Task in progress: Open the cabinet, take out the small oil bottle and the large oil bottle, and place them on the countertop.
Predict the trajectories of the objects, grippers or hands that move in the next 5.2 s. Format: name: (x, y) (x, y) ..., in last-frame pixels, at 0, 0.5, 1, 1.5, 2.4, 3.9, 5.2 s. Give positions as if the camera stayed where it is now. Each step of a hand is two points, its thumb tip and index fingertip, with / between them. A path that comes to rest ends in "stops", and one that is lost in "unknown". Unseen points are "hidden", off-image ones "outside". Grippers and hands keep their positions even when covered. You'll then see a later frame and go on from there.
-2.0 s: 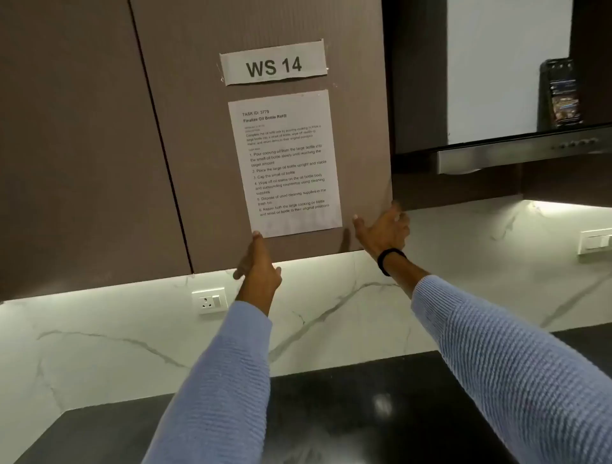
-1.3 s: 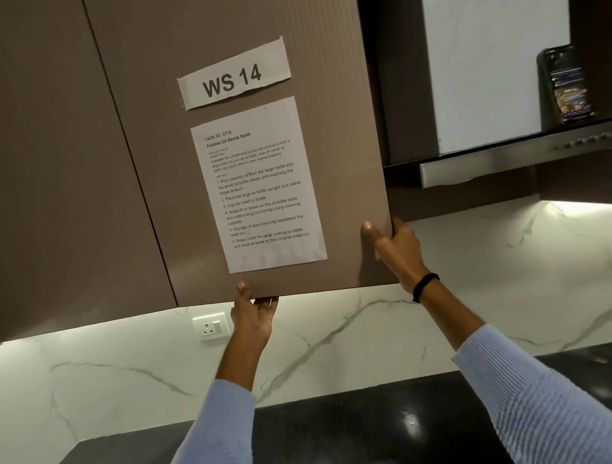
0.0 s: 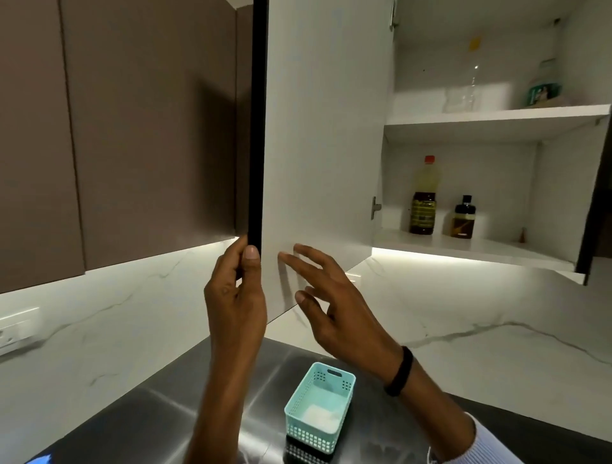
brown cabinet door: (320, 144) (323, 161) stops
small glass oil bottle: (463, 223) (463, 223) (463, 223) (463, 223) (464, 221) (491, 300) outside
black bottle cap: (467, 203) (467, 203) (467, 203) (467, 203) (467, 203) (493, 277) outside
left hand: (250, 248)/(248, 233) (250, 257)/(228, 242) (404, 248)/(392, 233) (421, 206)/(415, 201) (457, 222)/(458, 220) (482, 302)/(477, 286) outside/(476, 460)
right hand: (299, 292)/(284, 254) (302, 284)/(296, 245) (424, 259)/(427, 233) (448, 215)/(453, 208) (463, 226)/(465, 221) (489, 305)/(488, 283) outside/(486, 463)

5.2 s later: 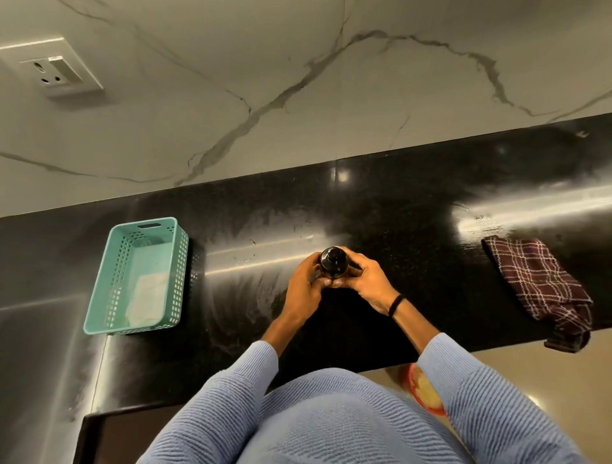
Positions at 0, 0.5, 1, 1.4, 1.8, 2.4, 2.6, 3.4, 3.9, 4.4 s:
small glass oil bottle: (334, 268) (344, 271) (345, 275) stops
large plastic oil bottle: outside outside outside outside outside outside outside outside outside (212, 234)
black bottle cap: (334, 259) (345, 263) stops
left hand: (327, 282)/(324, 255) (336, 284)/(333, 258) (328, 282)/(321, 247) (266, 166)/(234, 103) unknown
right hand: (332, 288)/(333, 253) (343, 290)/(345, 255) (350, 291)/(357, 249) (350, 160)/(351, 99) unknown

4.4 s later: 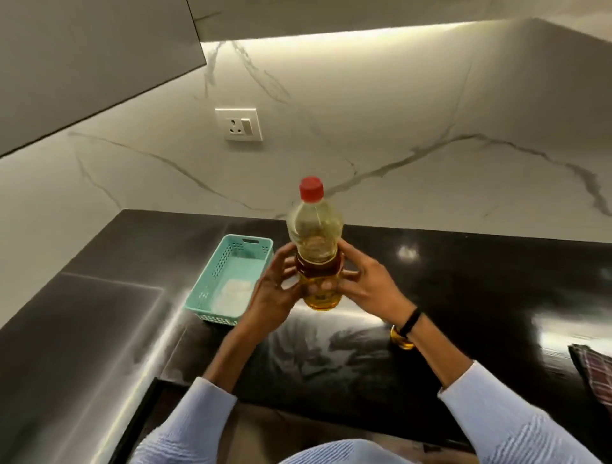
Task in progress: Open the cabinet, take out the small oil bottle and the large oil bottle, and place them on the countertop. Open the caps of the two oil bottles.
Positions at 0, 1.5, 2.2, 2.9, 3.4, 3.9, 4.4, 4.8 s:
large plastic oil bottle: (318, 251) (337, 302) stops
black bottle cap: (412, 317) (412, 317) (412, 317) (406, 320) (401, 322) (401, 321) (424, 323) (451, 371)
red bottle cap: (312, 188) (339, 277) stops
left hand: (312, 285)/(302, 245) (328, 331)/(324, 290) (359, 356)/(349, 337) (415, 347)/(395, 318) (414, 342)/(397, 318) (414, 344)/(397, 318) (416, 352)/(398, 318) (411, 358)/(388, 319)
right hand: (319, 286)/(329, 238) (331, 331)/(343, 299) (377, 320)/(382, 306) (394, 331)/(406, 314) (395, 334)/(401, 309) (393, 335)/(400, 306) (423, 339)/(416, 309) (447, 388)/(450, 360)

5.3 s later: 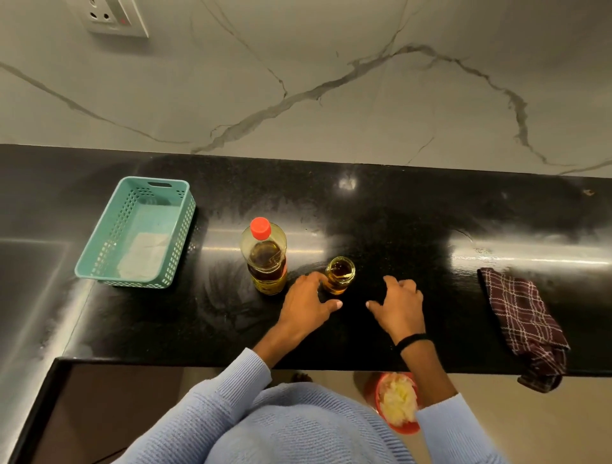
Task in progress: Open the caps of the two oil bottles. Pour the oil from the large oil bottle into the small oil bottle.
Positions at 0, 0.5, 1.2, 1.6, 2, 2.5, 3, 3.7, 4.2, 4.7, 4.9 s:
small glass oil bottle: (338, 275) (338, 275) (338, 275) (338, 275) (338, 275) (338, 275) (342, 276) (346, 273) (356, 241) (363, 222) (362, 220)
large plastic oil bottle: (265, 256) (266, 259) (266, 256) (266, 256) (269, 257) (265, 256) (263, 257) (276, 241) (263, 206) (254, 172) (249, 166)
red bottle cap: (260, 228) (260, 225) (261, 225) (262, 217) (294, 307) (298, 329) stops
left hand: (341, 304)/(327, 279) (276, 260)/(234, 217) (281, 259)/(256, 223) (281, 260)/(255, 221) (270, 292)/(239, 241) (287, 289)/(255, 248) (291, 260)/(261, 233) (297, 262)/(282, 227) (293, 228)/(285, 190) (301, 191)/(288, 151) (295, 187)/(288, 141)
right hand: (369, 302)/(387, 276) (245, 228)/(264, 211) (249, 232)/(251, 208) (254, 225)/(250, 205) (286, 313)/(285, 294) (297, 335)/(295, 318) (326, 297)/(355, 284) (324, 285)/(343, 262) (327, 256)/(349, 226) (335, 240)/(358, 204) (335, 237)/(358, 199)

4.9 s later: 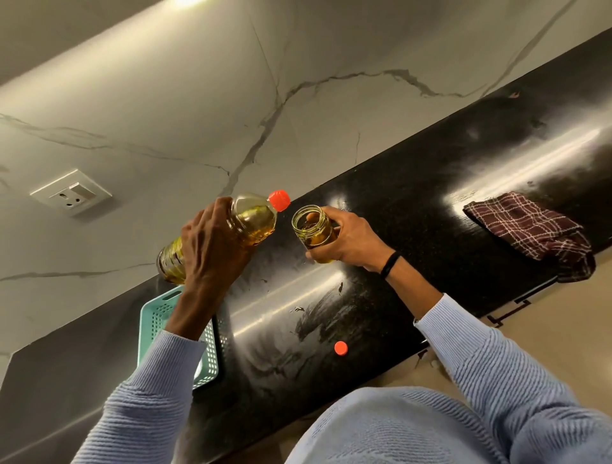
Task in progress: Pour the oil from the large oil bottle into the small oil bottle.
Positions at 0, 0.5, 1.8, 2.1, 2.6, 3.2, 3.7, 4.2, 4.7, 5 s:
large plastic oil bottle: (219, 240) (216, 234) (215, 226) (217, 228) (215, 229) (217, 230) stops

